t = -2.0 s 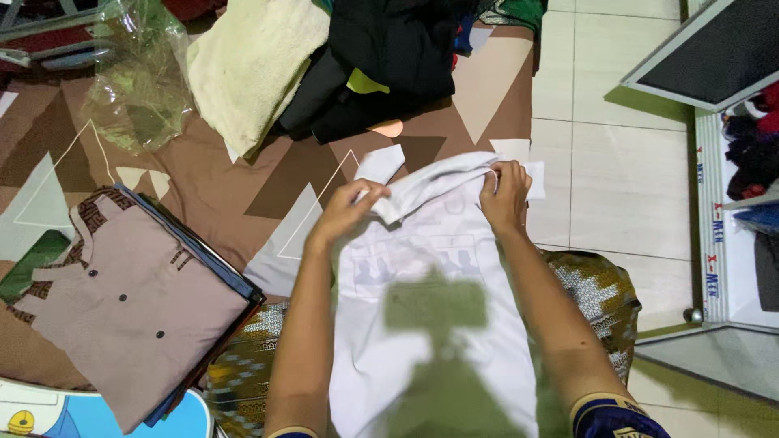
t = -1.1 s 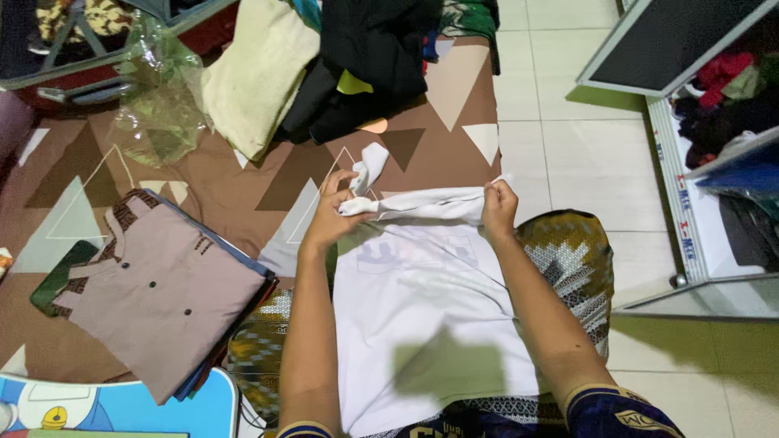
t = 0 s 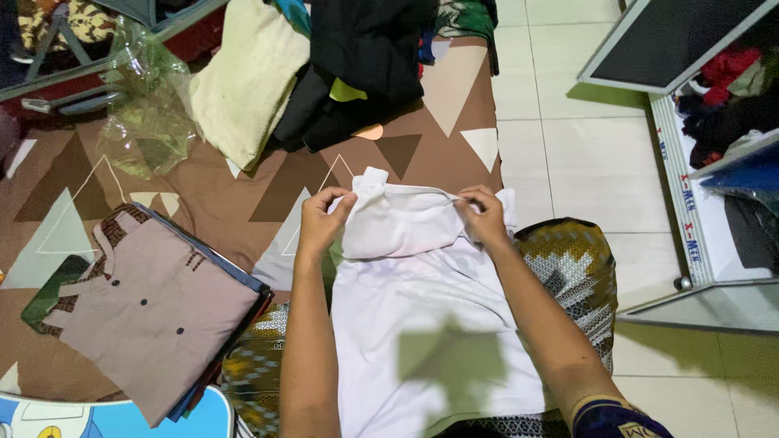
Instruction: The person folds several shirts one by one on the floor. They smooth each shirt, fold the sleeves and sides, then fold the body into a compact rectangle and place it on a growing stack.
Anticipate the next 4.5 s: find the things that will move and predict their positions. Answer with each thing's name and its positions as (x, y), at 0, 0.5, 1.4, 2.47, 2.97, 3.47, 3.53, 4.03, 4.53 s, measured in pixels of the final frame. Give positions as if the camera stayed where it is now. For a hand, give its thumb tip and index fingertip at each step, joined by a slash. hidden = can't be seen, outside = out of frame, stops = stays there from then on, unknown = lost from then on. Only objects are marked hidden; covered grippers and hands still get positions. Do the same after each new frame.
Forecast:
white t-shirt: (428, 304) (444, 297) (430, 209) (600, 55) (391, 188) (387, 229) (383, 225) (390, 210) (371, 102)
left hand: (353, 198)/(352, 200) (315, 208)/(324, 191) (229, 77)/(229, 47) outside (228, 106)/(235, 100) (361, 331)/(351, 305) (352, 328)/(340, 305) (273, 276)/(264, 270) (121, 107)/(103, 80)
right hand: (458, 203)/(459, 198) (515, 148)/(514, 146) (584, 76)/(579, 69) outside (335, 353)/(327, 346) (454, 241)/(445, 233) (492, 228)/(479, 202) (533, 183)/(533, 179) outside

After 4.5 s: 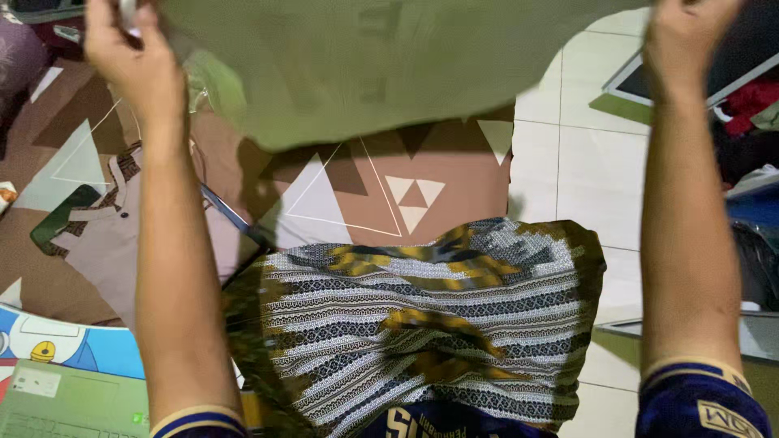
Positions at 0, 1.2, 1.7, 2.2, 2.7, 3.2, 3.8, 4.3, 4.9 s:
white t-shirt: (389, 61) (398, 164) (401, 161) (396, 166) (398, 165) (403, 166) (400, 166) (398, 169) (404, 165)
left hand: (146, 26)/outside (271, 195)/(272, 198) (280, 203)/(279, 204) (290, 209)/(278, 213) (291, 216)/(285, 208) (284, 240)/(273, 228) (286, 225)/(284, 210) (299, 201)/(290, 193) (296, 204)/(285, 190)
right hand: outside (537, 166)/(535, 165) (537, 173)/(537, 170) (518, 182)/(525, 167) (363, 202)/(369, 196) (361, 198)/(371, 194) (362, 215)/(346, 200) (341, 172)/(345, 142) (377, 147)/(371, 158)

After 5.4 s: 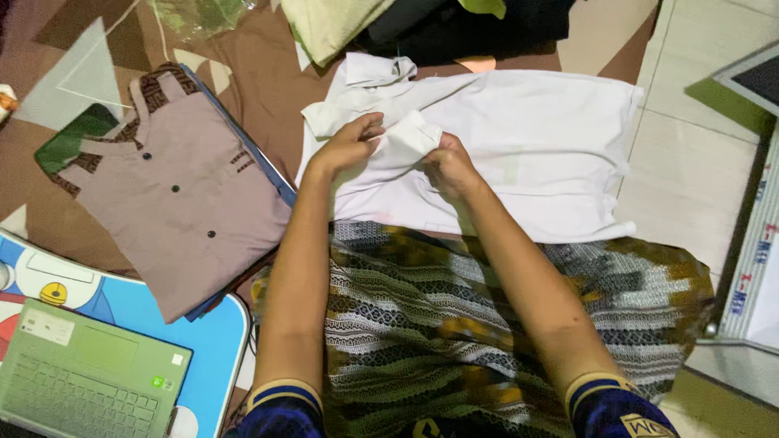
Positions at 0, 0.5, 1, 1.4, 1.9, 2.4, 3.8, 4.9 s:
left hand: (378, 134)/(380, 114) (358, 145)/(364, 95) (346, 177)/(334, 181) (339, 179)/(349, 175) (347, 175)/(333, 157) (342, 184)/(334, 160) (371, 195)/(382, 174) (396, 195)/(397, 167)
right hand: (423, 158)/(414, 142) (418, 144)/(408, 132) (410, 210)/(400, 202) (412, 201)/(405, 202) (415, 218)/(399, 186) (403, 206)/(399, 190) (519, 247)/(523, 244) (582, 213)/(589, 190)

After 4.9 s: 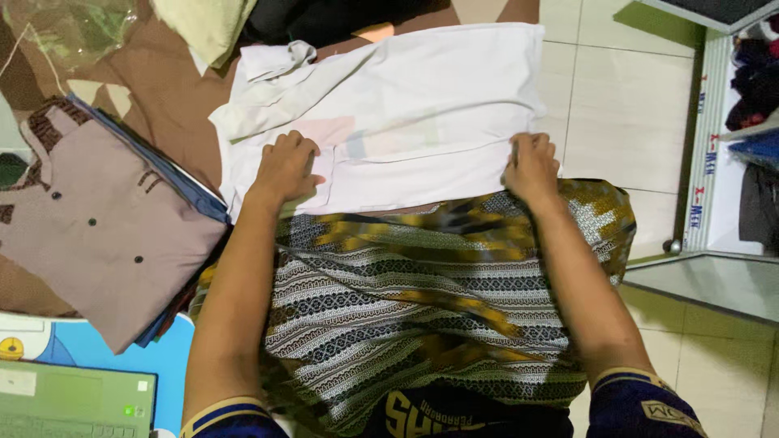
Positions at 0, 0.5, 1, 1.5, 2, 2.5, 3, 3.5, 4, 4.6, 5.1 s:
white t-shirt: (389, 122) (390, 126) (385, 129) (385, 124) (394, 143) (390, 137) (385, 147) (378, 149) (385, 146) (378, 150) (388, 148)
left hand: (321, 182)/(316, 154) (323, 164)/(317, 151) (296, 109)/(271, 71) (265, 69)/(251, 59) (271, 149)/(265, 127) (220, 90)/(214, 84) (226, 118)/(210, 139) (187, 93)/(187, 95) (229, 132)/(228, 111) (237, 157)/(214, 119) (251, 150)/(225, 131)
right hand: (510, 166)/(513, 142) (528, 154)/(528, 141) (523, 62)/(551, 59) (528, 31)/(535, 21) (548, 98)/(551, 92) (555, 101)/(561, 96) (544, 103)/(541, 102) (542, 91)/(541, 72) (541, 96)/(543, 65) (533, 121)/(541, 78) (337, 188)/(330, 179)

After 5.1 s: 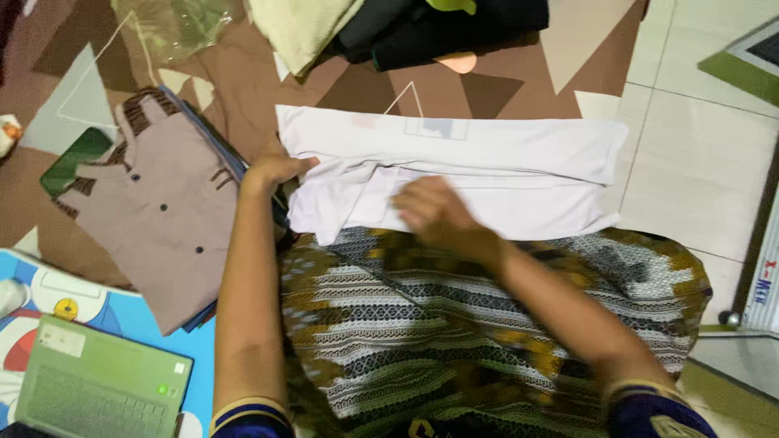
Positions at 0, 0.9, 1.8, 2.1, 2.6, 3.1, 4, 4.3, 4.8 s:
white t-shirt: (448, 173) (433, 168) (437, 167) (435, 165) (444, 167) (437, 175) (438, 182) (437, 138) (449, 119)
left hand: (317, 162)/(294, 141) (305, 151)/(281, 116) (300, 154)/(299, 165) (298, 157)/(285, 144) (347, 147)/(329, 115) (361, 186)/(344, 126) (302, 141)/(290, 128) (284, 92)/(273, 90) (368, 182)/(362, 161)
right hand: (401, 212)/(395, 203) (347, 185)/(354, 185) (364, 142)/(360, 122) (360, 154)/(352, 127) (363, 165)/(364, 135) (560, 191)/(559, 161) (593, 132)/(599, 126) (620, 79)/(632, 81) (627, 124)/(639, 116)

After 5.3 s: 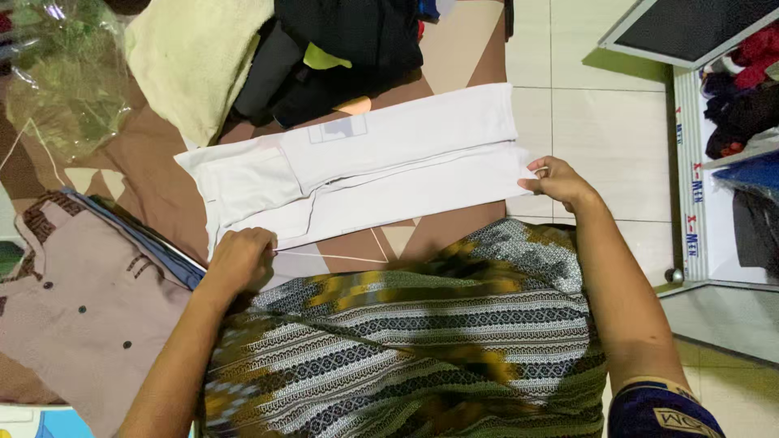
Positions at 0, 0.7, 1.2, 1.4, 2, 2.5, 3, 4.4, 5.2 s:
white t-shirt: (365, 170) (355, 174) (352, 179) (360, 174) (381, 166) (312, 174) (309, 180) (303, 197) (303, 278)
left hand: (265, 255)/(269, 251) (465, 213)/(495, 201) (510, 174)/(515, 150) (523, 172)/(527, 147) (532, 169)/(491, 130) (323, 194)/(303, 178) (263, 227)/(255, 222) (291, 193)/(279, 188) (272, 280)/(313, 246)
right hand: (520, 185)/(528, 171) (502, 129)/(500, 138) (501, 122)/(497, 131) (514, 119)/(509, 120) (510, 110)/(508, 101) (300, 152)/(297, 141) (250, 181)/(244, 170) (336, 201)/(329, 178) (349, 254)/(340, 228)

